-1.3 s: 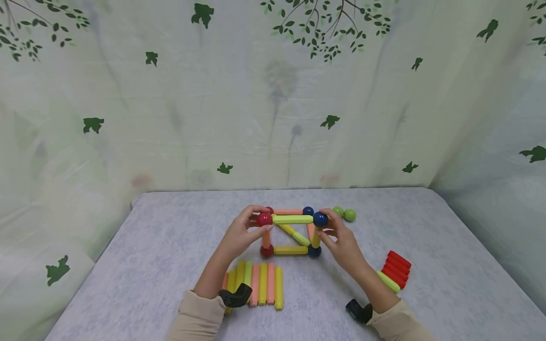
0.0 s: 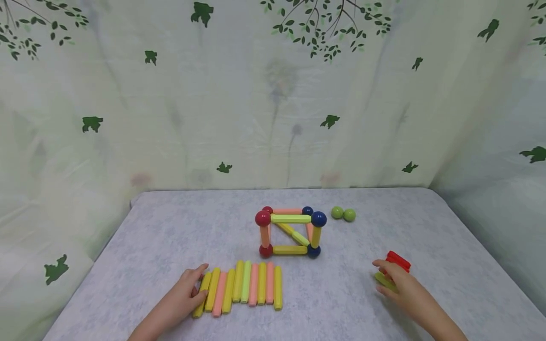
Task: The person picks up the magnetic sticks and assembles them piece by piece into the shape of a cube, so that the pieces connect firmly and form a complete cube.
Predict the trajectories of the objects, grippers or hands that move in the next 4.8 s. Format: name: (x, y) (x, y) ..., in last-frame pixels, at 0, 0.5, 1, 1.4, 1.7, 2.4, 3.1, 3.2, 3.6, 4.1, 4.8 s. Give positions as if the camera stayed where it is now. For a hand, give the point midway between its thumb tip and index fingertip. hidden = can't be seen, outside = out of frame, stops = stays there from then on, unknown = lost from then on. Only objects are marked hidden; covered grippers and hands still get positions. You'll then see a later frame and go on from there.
long yellow magnetic stick: (202, 295) (196, 289) (218, 254) (253, 247) (270, 243) (279, 243) (282, 248) (283, 247) (283, 244) (284, 237) (285, 230)
short light green magnetic stick: (385, 281) (387, 287) (337, 259) (304, 247) (299, 246) (300, 246) (303, 246) (303, 245) (303, 246) (303, 243) (302, 239)
left hand: (202, 278) (198, 273) (208, 249) (240, 244) (257, 241) (272, 236) (280, 247) (281, 246) (279, 243) (263, 226) (261, 221)
right hand: (365, 278) (372, 289) (327, 260) (295, 248) (289, 247) (287, 247) (286, 247) (286, 247) (283, 247) (283, 243) (286, 236)

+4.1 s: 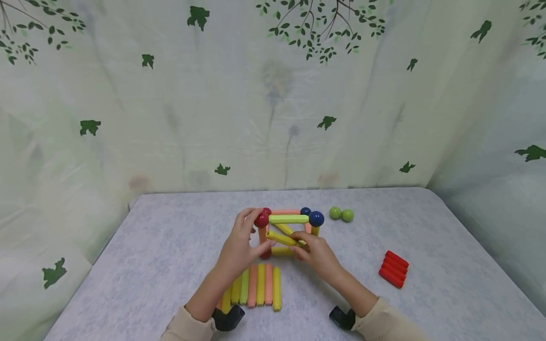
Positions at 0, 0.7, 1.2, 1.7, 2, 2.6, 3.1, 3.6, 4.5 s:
long yellow magnetic stick: (315, 232) (315, 232) (314, 236) (303, 241) (299, 240) (298, 242) (287, 241) (276, 239) (276, 242)
long yellow magnetic stick: (282, 238) (283, 231) (283, 231) (276, 221) (275, 218) (272, 212) (276, 228) hidden hidden
short light green magnetic stick: (301, 243) (300, 240) (302, 244) (292, 241) (288, 240) (285, 235) hidden hidden hidden
left hand: (261, 227) (259, 222) (259, 218) (255, 203) (255, 197) (293, 222) (284, 220) (274, 214) (271, 216)
right hand: (281, 244) (284, 237) (305, 219) (294, 224) (292, 223) (308, 226) (311, 239) (308, 251) (274, 295)

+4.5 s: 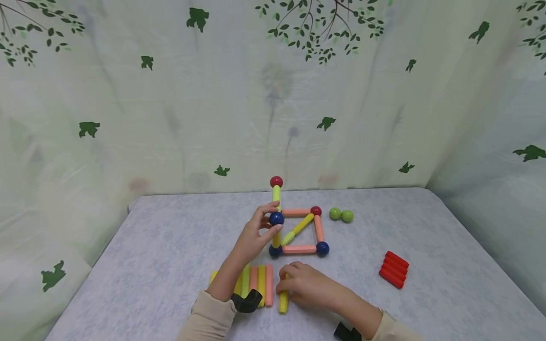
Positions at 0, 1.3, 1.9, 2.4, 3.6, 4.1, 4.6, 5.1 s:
long yellow magnetic stick: (284, 295) (302, 219) stops
green magnetic ball: (347, 216) (347, 216) (347, 216) (350, 218) (331, 219) stops
long pink magnetic stick: (269, 285) (269, 285) (269, 285) (269, 285) (269, 285) (269, 285) (269, 285) (282, 282)
left hand: (271, 217) (282, 217) stops
right hand: (275, 295) (292, 222) (332, 201) (336, 216) (322, 216) (294, 261) (261, 303) (277, 285)

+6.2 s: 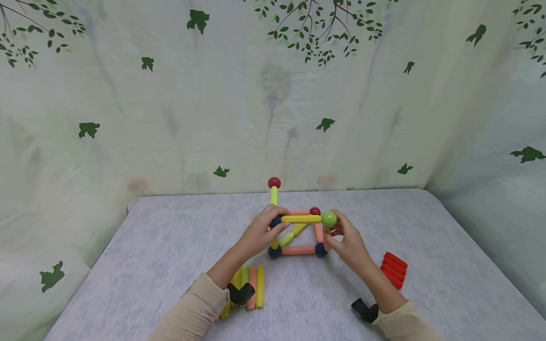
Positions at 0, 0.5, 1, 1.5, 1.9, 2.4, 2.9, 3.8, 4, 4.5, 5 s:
long yellow magnetic stick: (211, 289) (211, 289) (211, 289) (211, 289) (220, 295) (250, 291) (255, 261) (297, 238) (290, 237) (294, 246) (295, 238)
short red magnetic stick: (393, 281) (393, 281) (393, 281) (393, 281) (388, 277) (376, 272) (328, 250) (314, 243) stops
long yellow magnetic stick: (260, 287) (260, 287) (260, 287) (260, 287) (271, 288) (299, 294) stops
long pink magnetic stick: (252, 287) (252, 287) (252, 287) (252, 287) (262, 291) (290, 298) stops
long light green magnetic stick: (245, 275) (245, 275) (245, 275) (245, 275) (256, 287) (283, 292) stops
long yellow magnetic stick: (236, 278) (236, 278) (236, 278) (236, 278) (248, 286) (276, 289) stops
long yellow magnetic stick: (226, 311) (226, 311) (226, 311) (226, 311) (239, 296) (265, 296) stops
long pink magnetic stick: (219, 290) (219, 290) (219, 290) (219, 290) (228, 300) (256, 300) stops
left hand: (282, 220) (280, 218) (266, 220) (208, 270) (220, 283) (250, 281) (252, 252) (284, 238) (286, 237) (292, 245) (287, 237)
right hand: (318, 222) (319, 222) (321, 220) (366, 258) (374, 279) (360, 273) (315, 250) (299, 244) (300, 244) (297, 245) (293, 243)

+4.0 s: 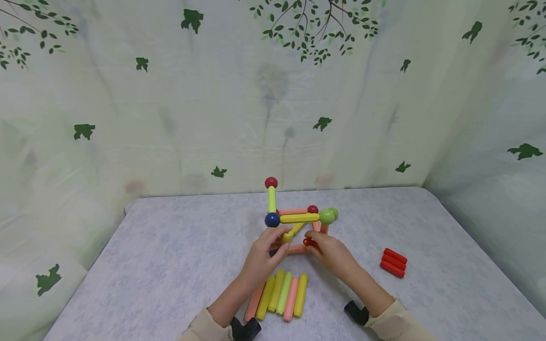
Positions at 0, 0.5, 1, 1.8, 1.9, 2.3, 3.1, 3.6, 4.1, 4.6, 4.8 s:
magnetic stick and ball cube frame: (295, 225) (295, 225) (295, 225) (295, 225) (295, 225) (295, 225) (284, 217) (284, 217) (284, 214) (290, 215) (291, 217)
long yellow magnetic stick: (273, 240) (273, 240) (273, 240) (273, 240) (273, 240) (273, 240) (260, 222) (259, 218) (257, 213) hidden hidden
long yellow magnetic stick: hidden hidden hidden hidden hidden hidden (276, 195) (278, 193) (280, 191) (294, 193) (298, 196)
long yellow magnetic stick: (299, 218) (299, 218) (299, 218) (299, 218) (299, 218) (300, 218) (281, 212) (276, 209) (271, 206) (267, 197) (268, 199)
green magnetic ball: (327, 217) (327, 217) (327, 217) (327, 217) (327, 217) (327, 217) (305, 222) (297, 222) (295, 224) (270, 220) (265, 221)
long pink magnetic stick: (324, 229) (324, 229) (324, 229) (324, 229) (324, 229) (323, 236) (303, 241) (295, 241) (292, 243) (271, 239) (267, 240)
long yellow magnetic stick: (287, 238) (291, 246) (292, 238) (293, 233) (293, 232) (293, 232) (275, 223) (271, 221) (266, 215) hidden hidden
short red magnetic stick: (309, 242) (311, 243) (310, 242) (311, 240) (310, 240) (309, 240) (291, 242) (285, 241) (282, 239) hidden hidden
left hand: (284, 237) (290, 244) (284, 237) (273, 223) (272, 222) (272, 220) (253, 202) (249, 200) (291, 227) (268, 219) (263, 219)
right hand: (297, 243) (295, 245) (290, 242) (290, 237) (289, 236) (300, 231) (292, 225) (310, 211) (307, 231) (306, 248) (303, 255)

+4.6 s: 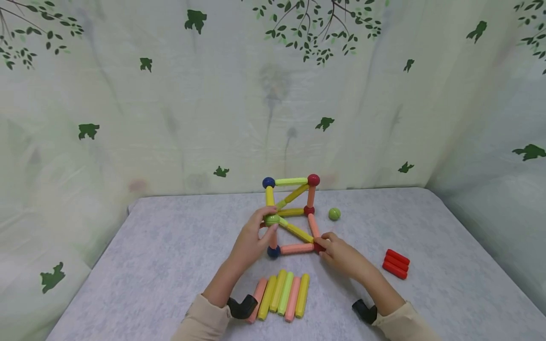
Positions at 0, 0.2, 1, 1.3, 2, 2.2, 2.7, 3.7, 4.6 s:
long yellow magnetic stick: (302, 296) (302, 296) (307, 298) (305, 243) (296, 225) stops
green magnetic ball: (334, 214) (334, 214) (334, 214) (334, 214) (334, 214) (334, 214) (335, 219) (321, 221) (321, 221)
right hand: (308, 248) (305, 255) (299, 295) (298, 248) (297, 220) (316, 207) (324, 218) (319, 222) (282, 289)

